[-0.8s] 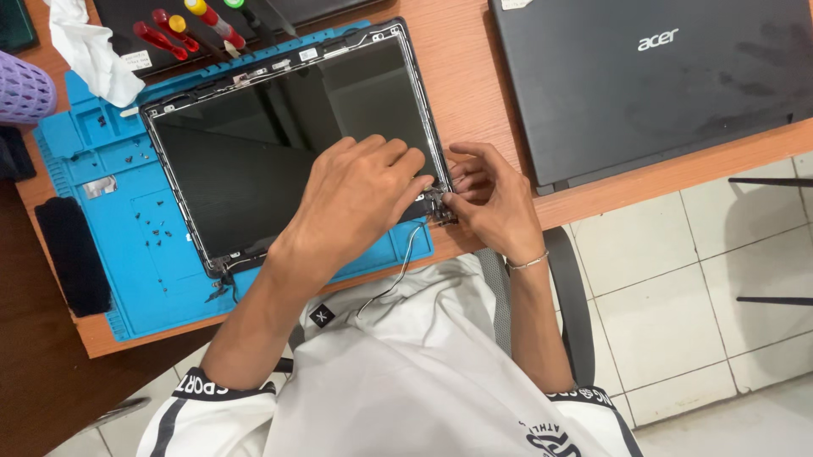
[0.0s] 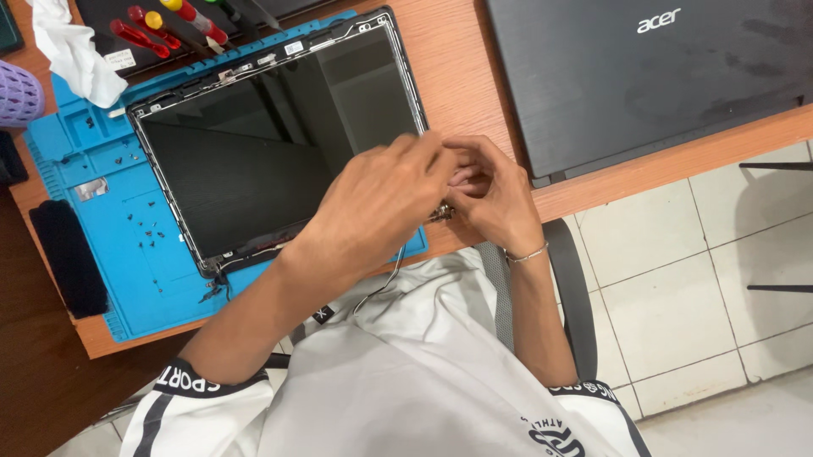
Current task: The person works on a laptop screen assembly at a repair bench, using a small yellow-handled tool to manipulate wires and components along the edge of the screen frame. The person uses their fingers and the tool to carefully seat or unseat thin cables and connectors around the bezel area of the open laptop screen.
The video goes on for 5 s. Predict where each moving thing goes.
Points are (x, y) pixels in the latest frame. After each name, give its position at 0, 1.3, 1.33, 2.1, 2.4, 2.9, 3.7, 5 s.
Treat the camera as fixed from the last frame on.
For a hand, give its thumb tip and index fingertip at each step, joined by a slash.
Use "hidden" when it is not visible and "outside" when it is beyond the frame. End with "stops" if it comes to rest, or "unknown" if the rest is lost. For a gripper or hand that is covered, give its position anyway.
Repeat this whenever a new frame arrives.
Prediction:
left hand: (414, 193)/(431, 167) (408, 220)/(437, 179) (407, 213)/(430, 179) (405, 224)/(425, 183) (400, 202)/(410, 173) (433, 206)/(436, 190) (419, 200)/(419, 187) (428, 199)/(428, 184)

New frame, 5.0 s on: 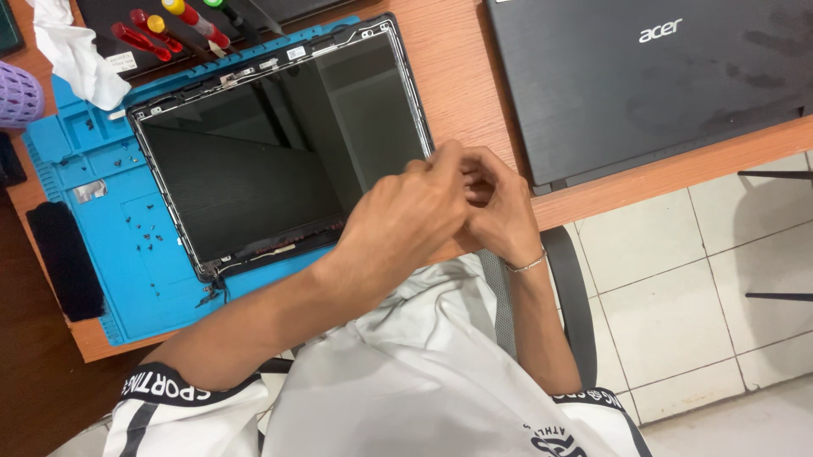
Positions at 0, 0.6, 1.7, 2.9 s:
yellow-green handled precision screwdriver: hidden hidden (151, 327) (133, 298)
left hand: (426, 204)/(427, 190) (397, 196)/(402, 183) (150, 336)/(145, 328) (127, 301)/(131, 293)
right hand: (443, 200)/(444, 158) (449, 195)/(452, 155) (218, 256)/(201, 235) (171, 252)/(158, 245)

